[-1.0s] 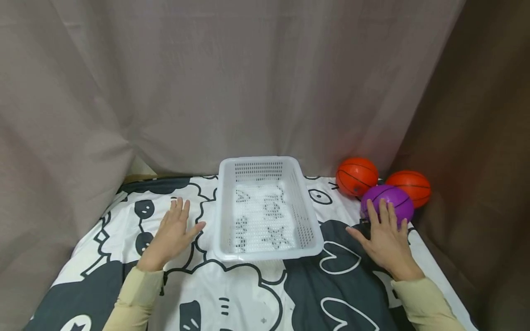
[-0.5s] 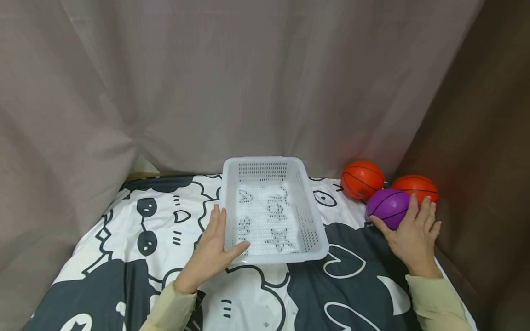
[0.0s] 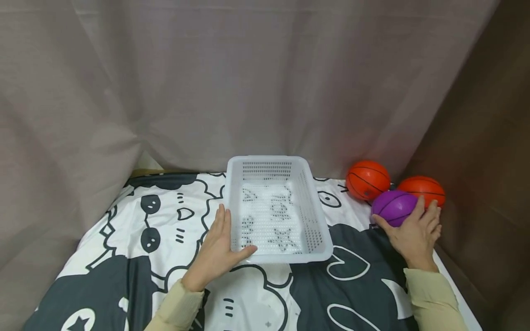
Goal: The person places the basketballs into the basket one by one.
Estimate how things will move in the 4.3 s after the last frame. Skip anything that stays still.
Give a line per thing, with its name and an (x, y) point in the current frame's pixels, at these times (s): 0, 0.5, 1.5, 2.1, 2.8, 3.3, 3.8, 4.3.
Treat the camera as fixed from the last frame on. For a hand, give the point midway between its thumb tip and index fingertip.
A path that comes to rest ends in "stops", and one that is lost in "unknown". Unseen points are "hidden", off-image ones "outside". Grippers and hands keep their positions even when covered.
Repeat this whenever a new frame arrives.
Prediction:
purple basketball: (395, 210) (395, 210) (394, 208) (395, 209) (396, 210) (399, 212) (406, 214) (403, 209)
right hand: (406, 206) (407, 204) (404, 204) (403, 206) (405, 206) (408, 207) (418, 205) (416, 201)

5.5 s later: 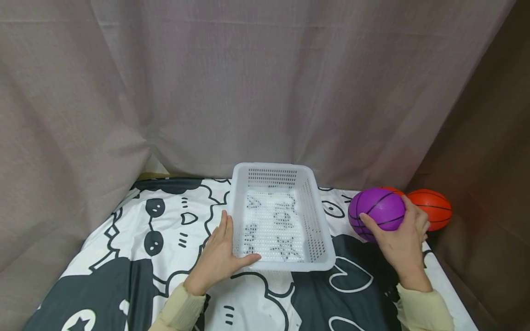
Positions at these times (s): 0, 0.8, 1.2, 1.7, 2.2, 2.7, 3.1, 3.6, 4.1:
purple basketball: (377, 214) (359, 210) (349, 211) (335, 212) (323, 216) (313, 219) (307, 221) (299, 224) (293, 228)
right hand: (391, 205) (374, 203) (364, 206) (348, 209) (333, 213) (322, 216) (315, 218) (307, 221) (300, 225)

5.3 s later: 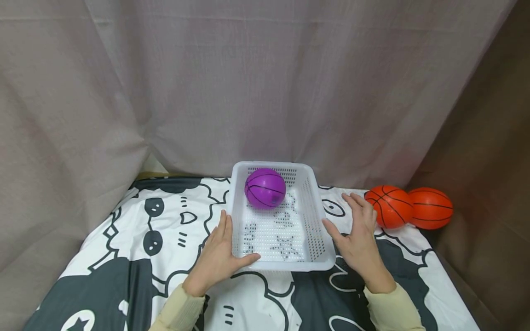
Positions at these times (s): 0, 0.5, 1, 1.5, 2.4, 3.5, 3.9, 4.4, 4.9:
orange basketball: (389, 206) (389, 206) (389, 206) (389, 206) hidden (381, 209) (381, 210) (380, 207) (370, 202)
right hand: (342, 209) (384, 198) (401, 200) (401, 202) unknown

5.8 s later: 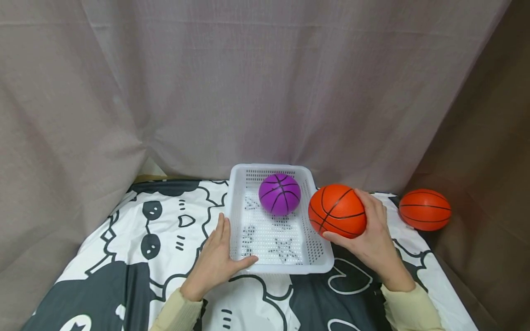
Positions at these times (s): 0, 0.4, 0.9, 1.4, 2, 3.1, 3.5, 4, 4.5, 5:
orange basketball: (337, 212) (330, 217) (319, 220) (308, 223) (288, 236) stops
orange basketball: (425, 210) (425, 210) (425, 210) (425, 210) (425, 210) (425, 210) (425, 210) (424, 209) (423, 209) (414, 209)
right hand: (347, 211) (339, 215) (330, 218) (320, 218) (341, 209) (427, 202) (429, 210) (429, 214) (424, 216) (418, 212)

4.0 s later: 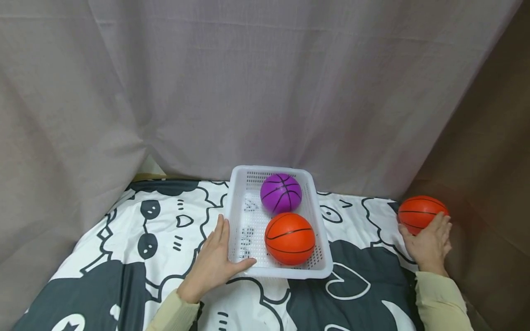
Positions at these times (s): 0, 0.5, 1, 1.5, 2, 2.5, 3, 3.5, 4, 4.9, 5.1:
orange basketball: (424, 215) (423, 216) (414, 215) (397, 221) (397, 227) (387, 218) (378, 210) (370, 209) (356, 202) (323, 199) (314, 202)
right hand: (428, 220) (423, 222) (417, 218) (412, 215) (406, 220) (398, 211) (388, 203) (380, 202) (365, 198) (330, 198) (322, 200)

